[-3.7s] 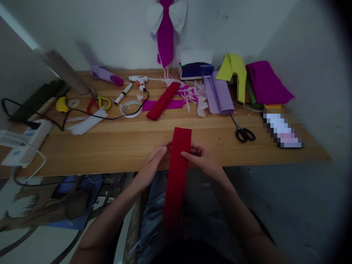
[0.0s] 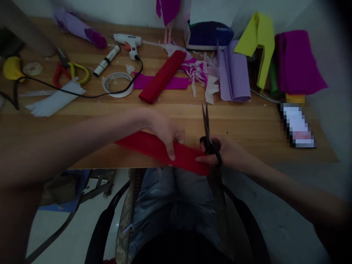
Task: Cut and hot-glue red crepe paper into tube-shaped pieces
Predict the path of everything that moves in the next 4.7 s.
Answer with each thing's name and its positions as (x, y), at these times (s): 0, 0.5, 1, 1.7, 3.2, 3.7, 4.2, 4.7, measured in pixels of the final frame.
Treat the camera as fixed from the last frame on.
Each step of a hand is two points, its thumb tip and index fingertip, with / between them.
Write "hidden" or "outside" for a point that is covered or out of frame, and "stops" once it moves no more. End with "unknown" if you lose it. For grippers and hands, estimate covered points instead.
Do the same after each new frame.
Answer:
flat red crepe paper strip: (163, 151) (172, 154) (185, 89) (146, 87) (136, 84) (140, 87) (136, 85) (135, 88)
black-handled scissors: (208, 139) (226, 141) (236, 125) (199, 168) (190, 152) (190, 152) (190, 160) (184, 159)
left hand: (169, 152)/(182, 149) (132, 146)/(145, 142) (195, 119)/(194, 121) (173, 102)/(170, 101) (171, 106)/(169, 108) (171, 107)/(170, 109) (169, 106)/(168, 108) (167, 106)/(166, 108)
right hand: (194, 163)/(205, 153) (210, 163)/(221, 155) (205, 136)/(216, 136) (209, 182)/(198, 183) (192, 159)/(186, 173) (193, 158)/(188, 173) (192, 168)/(188, 179) (179, 169)/(185, 177)

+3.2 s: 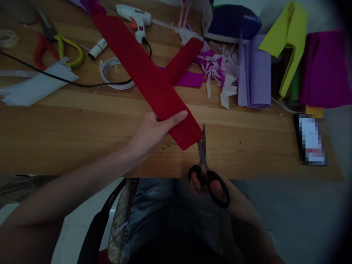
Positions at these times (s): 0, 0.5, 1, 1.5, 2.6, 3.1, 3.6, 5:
flat red crepe paper strip: (147, 77) (151, 82) (146, 79) (145, 83) (143, 82) (143, 82) (139, 82) (89, 90)
black-handled scissors: (205, 167) (205, 167) (204, 176) (196, 174) (193, 174) (193, 173) (193, 171) (199, 186)
left hand: (189, 111)/(184, 112) (188, 112)/(184, 113) (186, 111)/(182, 111) (184, 111)/(181, 112) (184, 111)/(180, 113) (184, 110)/(179, 112) (181, 110)/(179, 112) (184, 120)/(177, 125)
right hand: (213, 184)/(198, 191) (215, 183)/(200, 192) (213, 195)/(200, 198) (195, 194)/(195, 195) (188, 192)/(194, 193) (188, 192)/(193, 193) (186, 188)/(192, 192) (195, 215)/(195, 207)

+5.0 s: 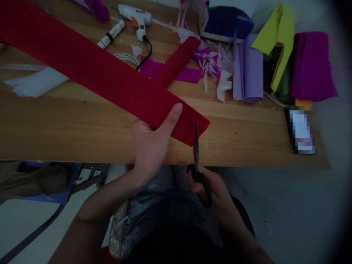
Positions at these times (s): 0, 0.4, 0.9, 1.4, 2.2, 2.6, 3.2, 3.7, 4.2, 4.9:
flat red crepe paper strip: (102, 72) (100, 82) (99, 94) (101, 81) (149, 74) (160, 79) (161, 83) (164, 89) (150, 87) (157, 89)
black-handled scissors: (197, 166) (198, 170) (199, 172) (196, 173) (213, 183) (214, 187) (213, 188) (212, 189) (211, 188) (211, 191)
left hand: (183, 102)/(177, 110) (182, 105)/(175, 108) (178, 111)/(176, 115) (184, 107)/(181, 115) (190, 114)/(180, 111) (193, 124)/(185, 119) (192, 129)/(182, 122) (188, 134)/(180, 122) (184, 125)/(176, 118) (184, 129)/(178, 125)
right hand: (193, 186)/(194, 187) (193, 191)/(193, 191) (195, 196)/(192, 193) (180, 192)/(191, 193) (224, 218)/(218, 210) (209, 207)/(218, 211) (210, 204)/(214, 211) (209, 200)/(215, 213) (213, 210)/(219, 209) (205, 206)/(218, 214)

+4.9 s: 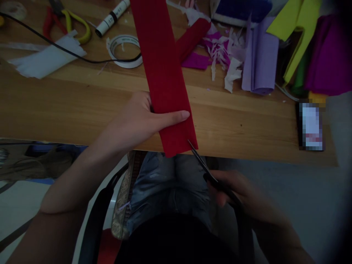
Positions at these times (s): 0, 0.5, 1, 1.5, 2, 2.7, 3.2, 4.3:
flat red crepe paper strip: (163, 67) (175, 72) (187, 73) (189, 72) (195, 73) (200, 79) (204, 82) (188, 71)
black-handled scissors: (212, 178) (214, 183) (215, 186) (216, 182) (210, 177) (210, 179) (208, 180) (219, 177)
left hand: (190, 113)/(182, 110) (190, 120)/(184, 117) (181, 122)/(183, 117) (180, 114)/(183, 109) (187, 110)/(190, 114) (192, 115)/(191, 119) (195, 128)/(188, 129) (186, 123)/(190, 117)
right hand: (206, 191)/(218, 200) (209, 195)/(215, 205) (209, 200)/(219, 210) (208, 196)/(218, 204) (205, 188)/(212, 196) (203, 193)/(214, 195) (202, 194)/(215, 199) (214, 196)/(225, 198)

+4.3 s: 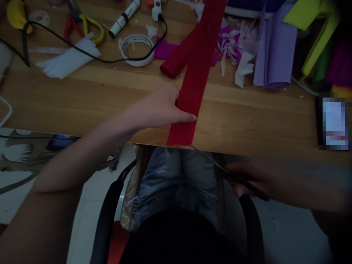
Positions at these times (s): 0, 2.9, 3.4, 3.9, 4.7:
flat red crepe paper strip: (199, 65) (198, 70) (198, 71) (205, 74) (217, 83)
black-handled scissors: (228, 172) hidden hidden (232, 183) (232, 189)
left hand: (196, 117)/(200, 111) (199, 127)/(195, 123) (198, 125)/(198, 121) (194, 128)/(198, 124) (199, 132)/(201, 133)

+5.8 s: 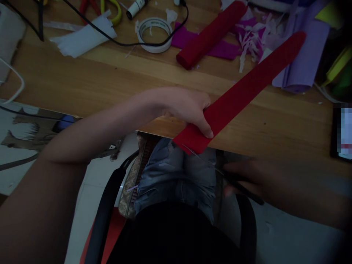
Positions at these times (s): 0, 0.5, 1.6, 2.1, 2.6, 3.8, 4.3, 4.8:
flat red crepe paper strip: (242, 95) (246, 95) (252, 87) (256, 90) (255, 94) (253, 95) outside (176, 23)
black-handled scissors: (225, 175) hidden (219, 160) (226, 173) (229, 176) (228, 171) (271, 116) (230, 77)
left hand: (215, 137)/(208, 135) (215, 139)/(211, 136) (212, 132)/(216, 127) (207, 127)/(219, 121) (214, 136)/(219, 132) (214, 135)/(226, 127) (224, 67)/(216, 65) (211, 54)/(202, 62)

